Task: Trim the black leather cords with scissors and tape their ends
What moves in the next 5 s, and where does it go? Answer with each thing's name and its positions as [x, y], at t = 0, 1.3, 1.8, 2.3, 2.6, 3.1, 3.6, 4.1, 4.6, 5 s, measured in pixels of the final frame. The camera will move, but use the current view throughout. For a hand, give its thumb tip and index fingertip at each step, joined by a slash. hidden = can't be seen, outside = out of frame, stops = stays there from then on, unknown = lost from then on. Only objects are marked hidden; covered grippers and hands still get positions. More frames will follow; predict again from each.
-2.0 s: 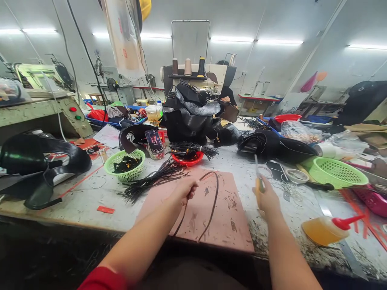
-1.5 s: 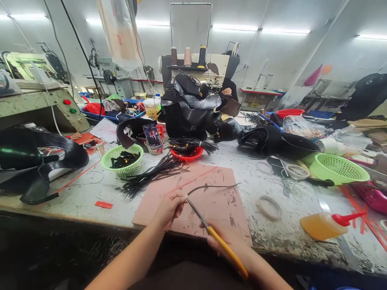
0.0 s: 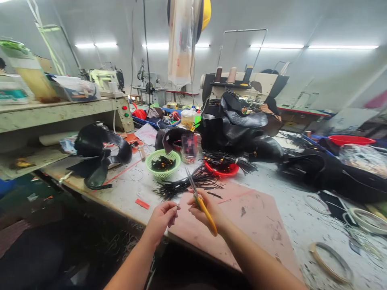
scissors with yellow and green handles: [200, 200] [261, 182] [264, 185] [274, 193] [280, 196] [287, 204] stops
roll of beige tape: [331, 263] [331, 263] [331, 263] [331, 263] [331, 263] [299, 249] [263, 235] [276, 246] [270, 243] [269, 243]
long black leather cord: [169, 227] [223, 198] [227, 200] [226, 193] [239, 197] [260, 200] [266, 223] [263, 218] stops
left hand: [179, 208]/[179, 209] [200, 206]/[200, 209] [198, 209]/[200, 212] [205, 204]/[203, 206] [226, 210]/[220, 208] [255, 214]/[248, 211] [268, 242]/[265, 241] [259, 235]/[257, 236] [262, 233]/[257, 231] [262, 233]/[258, 233]
right hand: [191, 211]/[188, 193] [261, 186]/[257, 176] [262, 188]/[259, 179] [272, 192]/[276, 189] [291, 208]/[290, 207] [311, 223]/[320, 231] [261, 236]/[264, 237] [263, 231]/[259, 233] [262, 233]/[264, 232] [262, 232]/[264, 232]

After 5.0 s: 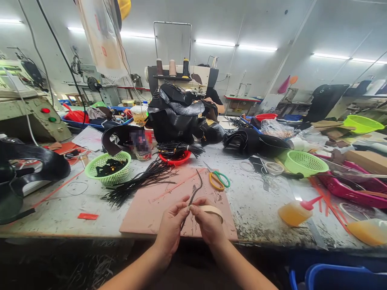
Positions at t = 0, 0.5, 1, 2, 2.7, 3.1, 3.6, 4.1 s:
roll of beige tape: [210, 213] [216, 214] [215, 211] [213, 210] [213, 210] [247, 191] [256, 201] [266, 212]
long black leather cord: [195, 193] [194, 195] [199, 200] [203, 193] [202, 209] [181, 202] [192, 208] [185, 200]
left hand: [191, 207]/[190, 208] [193, 208]/[190, 210] [195, 211]/[191, 212] [195, 212]/[194, 217] [199, 210]/[193, 215] [187, 208]/[183, 214] [192, 211]/[188, 217] [186, 206]/[184, 209]
right hand: [192, 207]/[196, 205] [193, 208]/[193, 210] [193, 208]/[194, 209] [192, 210]/[194, 211] [196, 208]/[195, 208] [233, 190]/[230, 193] [245, 194]/[247, 202] [220, 184]/[216, 172]

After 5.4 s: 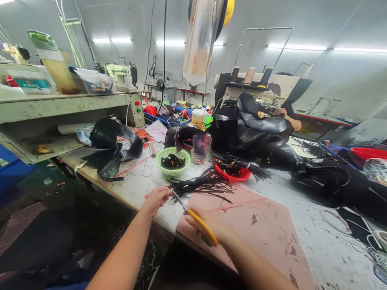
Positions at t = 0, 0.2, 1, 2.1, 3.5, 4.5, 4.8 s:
scissors with yellow and green handles: [192, 215] [188, 213] [191, 214] [279, 190] [277, 195] [301, 215] [301, 215]
long black leather cord: [169, 190] [166, 191] [165, 199] [234, 201] [237, 205] [279, 225] [286, 228]
left hand: [173, 191]/[171, 194] [170, 191]/[169, 194] [171, 196]/[170, 197] [209, 207]/[208, 210] [207, 210]/[209, 213] [271, 240]/[257, 237] [280, 245]/[262, 239]
right hand: [185, 217]/[185, 218] [181, 217]/[182, 215] [183, 216]/[182, 210] [277, 194]/[273, 180] [274, 195]/[272, 186] [373, 267]/[380, 287] [358, 264]/[355, 276]

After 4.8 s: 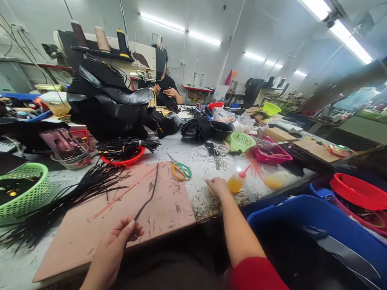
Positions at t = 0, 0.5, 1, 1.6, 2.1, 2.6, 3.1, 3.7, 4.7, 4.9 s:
roll of beige tape: [211, 193] [199, 192] [160, 213] [169, 228] [173, 223] [163, 229] [165, 230] [160, 229] [163, 229] [164, 229]
long black leather cord: [150, 198] [149, 201] [151, 215] [143, 209] [137, 217] [140, 217] [137, 218] [144, 214] [154, 214] [155, 215]
left hand: [138, 220]/[135, 223] [144, 214]/[142, 216] [148, 228]/[146, 235] [140, 233]/[137, 236] [136, 228]/[133, 228] [137, 229]/[135, 233] [137, 232]/[138, 234] [136, 231]/[132, 237] [138, 233]/[144, 239] [140, 236]/[139, 248]
right hand: [207, 181]/[209, 187] [199, 189]/[195, 190] [155, 208]/[163, 209] [146, 228]/[147, 226] [147, 225]/[153, 223] [140, 228]/[148, 228] [139, 229]/[147, 230] [139, 232]/[139, 233] stops

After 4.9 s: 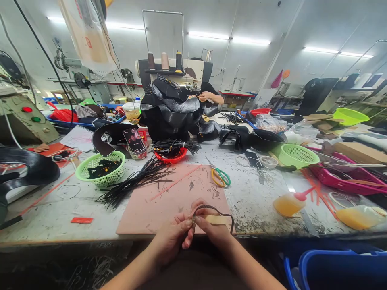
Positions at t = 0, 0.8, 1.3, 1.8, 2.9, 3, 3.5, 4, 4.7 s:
scissors with yellow and green handles: [218, 176] [218, 176] [218, 176] [215, 181] [189, 228] [187, 226] [206, 199] [219, 190] [219, 190]
roll of beige tape: [218, 220] [221, 222] [246, 215] [264, 210] stops
long black leather cord: [206, 206] [210, 222] [185, 191] [181, 194] [169, 195] [169, 193] [150, 198] hidden hidden
short black leather cord: hidden hidden hidden hidden hidden hidden [176, 198] [174, 202] [135, 184]
left hand: [195, 219]/[192, 229] [197, 223]/[193, 230] [186, 211]/[181, 219] [175, 210]/[174, 215] [164, 199]/[164, 203] [164, 198]/[163, 202] [154, 197]/[155, 202] [146, 204]/[151, 208] [110, 201]/[116, 201]
right hand: [194, 217]/[192, 219] [202, 217]/[199, 220] [248, 186]/[255, 196] [219, 187]/[220, 174] [182, 236]/[176, 225] [181, 233]/[175, 225] [201, 198]/[203, 189] [197, 194]/[186, 187] [158, 179]/[155, 181]

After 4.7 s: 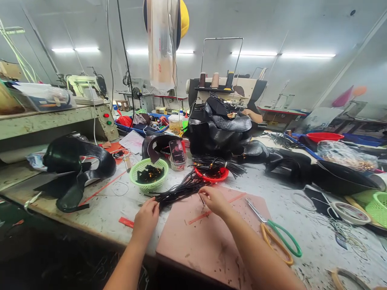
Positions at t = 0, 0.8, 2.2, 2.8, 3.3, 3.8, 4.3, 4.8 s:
scissors with yellow and green handles: [272, 230] [264, 228] [258, 241] [254, 187] [252, 187] [255, 189] [258, 189] [274, 203]
roll of beige tape: [349, 281] [349, 281] [349, 281] [349, 281] [349, 281] [349, 281] [349, 281] [334, 267]
long black leather cord: hidden [225, 270] [233, 249] [216, 206] [216, 208] [219, 210] [221, 208] [228, 210]
left hand: [156, 205]/[160, 206] [234, 251]/[229, 256] [220, 263]/[222, 264] [192, 218]/[191, 224] [192, 221]/[191, 225] [188, 226]/[192, 230] [190, 225]/[192, 230] [216, 230]/[211, 233]
right hand: [202, 195]/[198, 195] [275, 239]/[270, 218] [254, 243]/[249, 221] [251, 189]/[249, 177] [253, 190]/[250, 180] [253, 194]/[253, 183] [255, 193]/[258, 182] [306, 231]/[315, 240]

